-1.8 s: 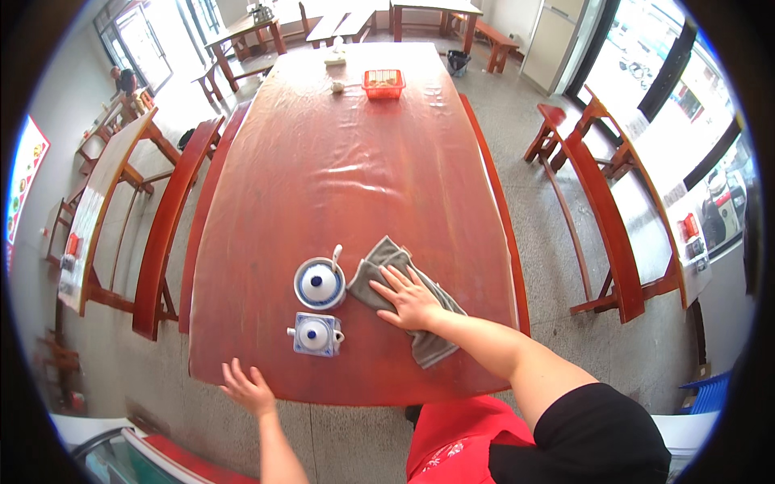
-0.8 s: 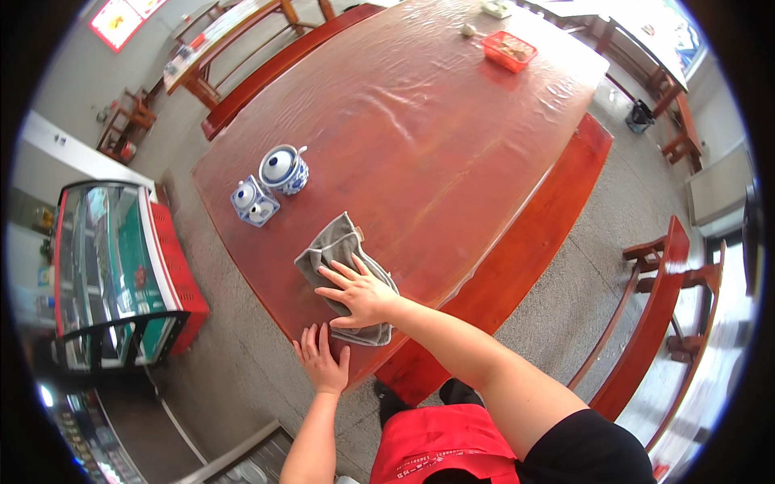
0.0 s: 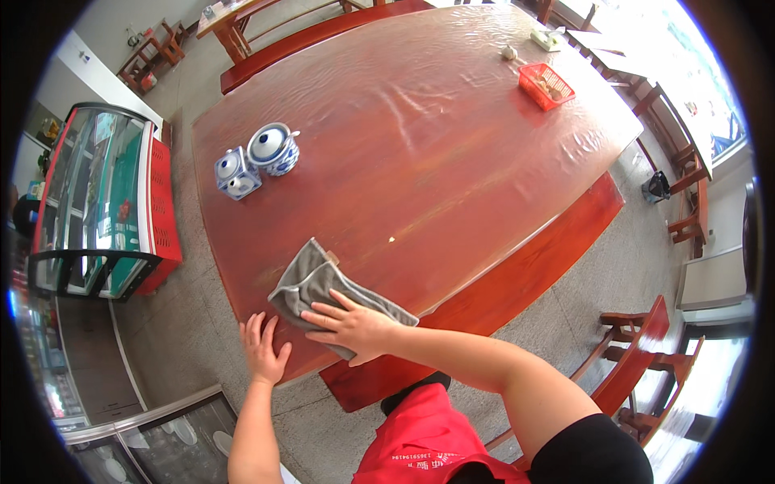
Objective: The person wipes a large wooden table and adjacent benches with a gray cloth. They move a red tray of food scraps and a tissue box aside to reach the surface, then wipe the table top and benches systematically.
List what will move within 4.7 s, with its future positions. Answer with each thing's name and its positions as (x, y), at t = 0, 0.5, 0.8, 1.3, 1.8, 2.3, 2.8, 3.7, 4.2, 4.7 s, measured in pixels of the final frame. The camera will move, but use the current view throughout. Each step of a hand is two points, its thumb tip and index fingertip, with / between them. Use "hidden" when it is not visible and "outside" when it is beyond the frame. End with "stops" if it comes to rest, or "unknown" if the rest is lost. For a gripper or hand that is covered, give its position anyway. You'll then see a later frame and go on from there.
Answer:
gray cloth: (329, 301) (461, 228) (554, 165) (614, 121) (654, 132) (603, 129) (494, 225) (586, 144) (620, 128) (515, 135)
red plastic tray of garlic: (546, 86) (546, 86) (546, 86) (546, 86) (546, 86) (546, 86) (546, 86) (546, 86) (543, 91) (509, 203)
left hand: (290, 344)/(274, 318) (279, 350)/(266, 325) (411, 267)/(396, 247) (555, 204)/(548, 185) (559, 204)/(553, 186) (568, 196)/(561, 180) (568, 229)/(559, 216) (524, 104)/(503, 109) (522, 119)/(523, 123) (499, 259)/(498, 263)
right hand: (349, 360)/(308, 331) (479, 282)/(451, 242) (568, 206)/(552, 172) (631, 151)/(618, 129) (655, 132)/(647, 119) (599, 144)/(589, 124) (507, 262)/(484, 270) (579, 148)/(565, 130) (609, 106)/(612, 97) (516, 170)/(490, 149)

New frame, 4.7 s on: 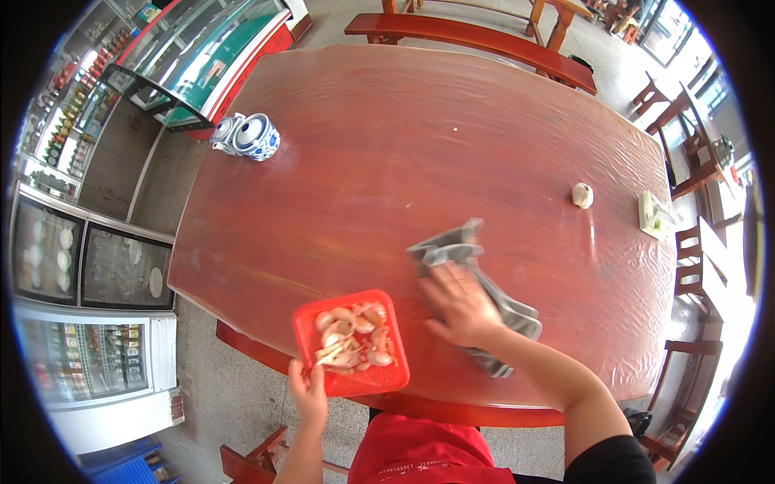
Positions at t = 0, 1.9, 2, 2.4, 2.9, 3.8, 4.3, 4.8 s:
gray cloth: (472, 290) (504, 253) (506, 254) (496, 270) (503, 252) (497, 254) (411, 298) (582, 235)
red plastic tray of garlic: (351, 342) (300, 155) (309, 143) stops
white garlic bulb: (582, 195) (582, 195) (582, 195) (582, 195) (487, 135) (302, 146) stops
left hand: (316, 364)/(313, 365) (261, 174)/(260, 178) (257, 175)/(250, 180) (558, 201)/(564, 170) (490, 150)/(488, 118) (293, 187)/(289, 182) (401, 372)/(390, 351) (383, 370)/(376, 348)
right hand: (431, 321)/(427, 280) (491, 249)/(497, 215) (488, 248)/(494, 214) (475, 249)/(484, 217) (483, 245)/(490, 213) (484, 244)/(488, 212) (382, 304)/(377, 271) (571, 221)/(579, 196)

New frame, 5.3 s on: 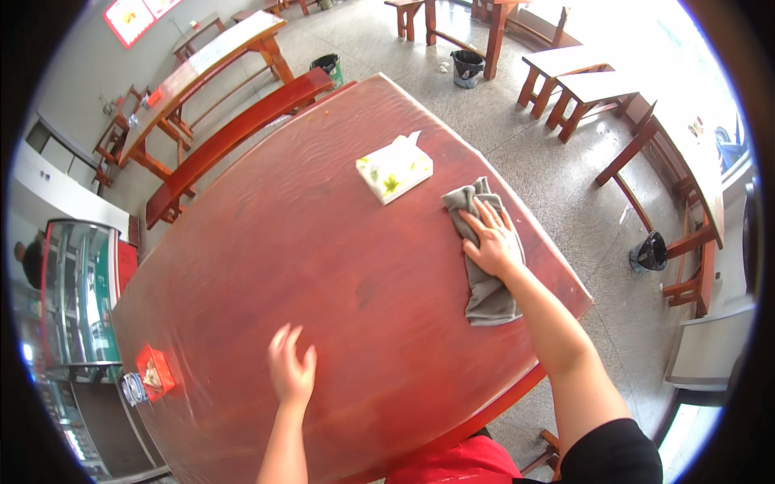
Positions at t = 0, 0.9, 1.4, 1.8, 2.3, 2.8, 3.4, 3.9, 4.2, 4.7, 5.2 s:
gray cloth: (487, 252) (526, 237) (582, 215) (438, 278) (413, 308) (326, 305) (344, 317) (511, 248) (316, 381) (250, 288) (551, 232)
white and green tissue pack: (395, 171) (150, 380) (146, 390) stops
left hand: (310, 353)/(297, 334) (165, 390)/(159, 393) (279, 447)/(265, 439) (290, 452)/(277, 444) (297, 453)/(282, 444) (288, 454)/(274, 444) (287, 454)/(272, 445) (296, 457)/(281, 447) (306, 454)/(291, 446) (306, 456)/(293, 453) (289, 451)/(276, 446)
right hand: (469, 242)/(466, 211) (526, 218)/(520, 191) (602, 212)/(598, 185) (497, 257)/(500, 240) (387, 292)/(404, 257) (327, 270)/(317, 247) (333, 283)/(319, 264) (507, 237)/(520, 211) (327, 403)/(298, 369) (246, 291)/(236, 271) (560, 200)/(562, 191)

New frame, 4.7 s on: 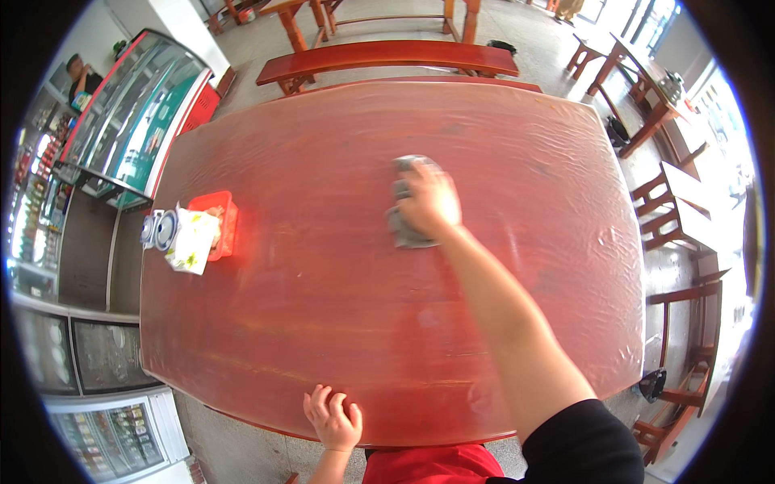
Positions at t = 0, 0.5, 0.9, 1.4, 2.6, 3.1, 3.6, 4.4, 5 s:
gray cloth: (415, 203) (634, 313) (625, 298) (570, 302) (620, 313) (625, 389) outside outside outside
left hand: (353, 405)/(342, 397) (349, 396)/(339, 385) (346, 401)/(337, 390) (347, 397)/(338, 387) (397, 474)/(396, 465) (374, 465)/(375, 457) (357, 434)/(363, 426) outside/(399, 477) outside
right hand: (411, 203)/(410, 177) (653, 295)/(656, 290) (628, 305)/(644, 289) (549, 312)/(560, 288) (617, 307)/(628, 290) (621, 394)/(629, 384) outside outside outside

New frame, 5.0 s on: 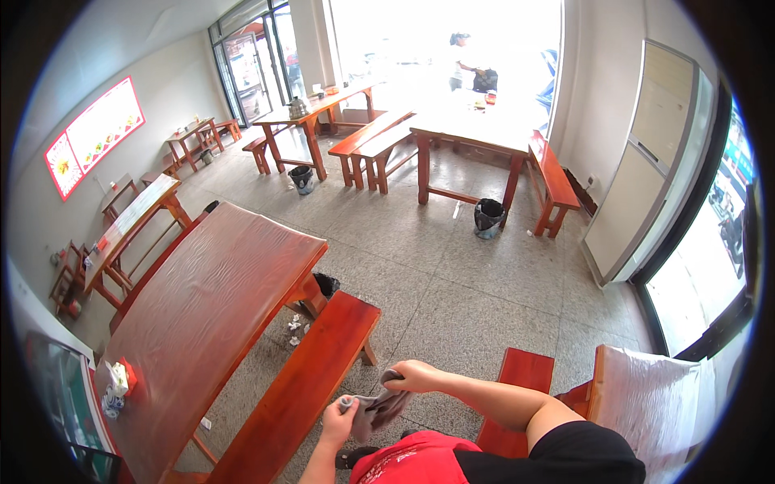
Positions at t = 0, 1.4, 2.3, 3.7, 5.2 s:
gray cloth: (375, 407) (352, 416) (232, 426) (239, 349) (294, 269)
left hand: (357, 399)/(359, 404) (328, 396)/(330, 377) (247, 430)/(241, 418) outside (277, 473)/(277, 472)
right hand: (386, 386)/(388, 381) (328, 388)/(318, 370) (237, 409)/(236, 412) (234, 373)/(223, 346) (280, 282)/(284, 259)

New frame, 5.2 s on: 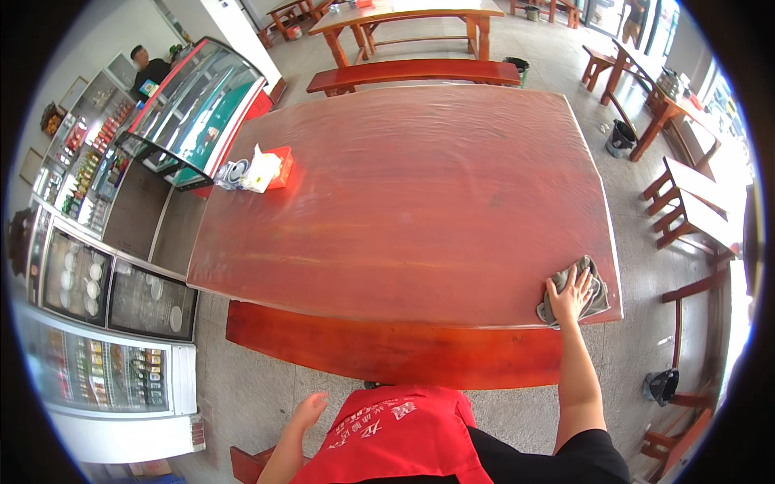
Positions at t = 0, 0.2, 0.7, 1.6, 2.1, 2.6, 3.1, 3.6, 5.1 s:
gray cloth: (573, 292) (521, 270) (350, 260) (401, 195) (330, 275) (331, 276) (238, 266) (225, 243) (263, 133)
left hand: (325, 402)/(326, 395) (316, 410)/(317, 403) (302, 360)/(303, 352) (268, 283)/(261, 269) (268, 278)/(261, 267) (249, 301)/(247, 288) (193, 377)/(195, 377) (181, 346)/(184, 346) (227, 152)/(231, 151)
right hand: (548, 283)/(577, 264) (488, 270)/(514, 241) (329, 279)/(327, 245) (392, 193)/(398, 173) (320, 286)/(318, 258) (323, 277)/(328, 250) (230, 265)/(236, 245) (221, 240)/(225, 225) (257, 138)/(266, 127)

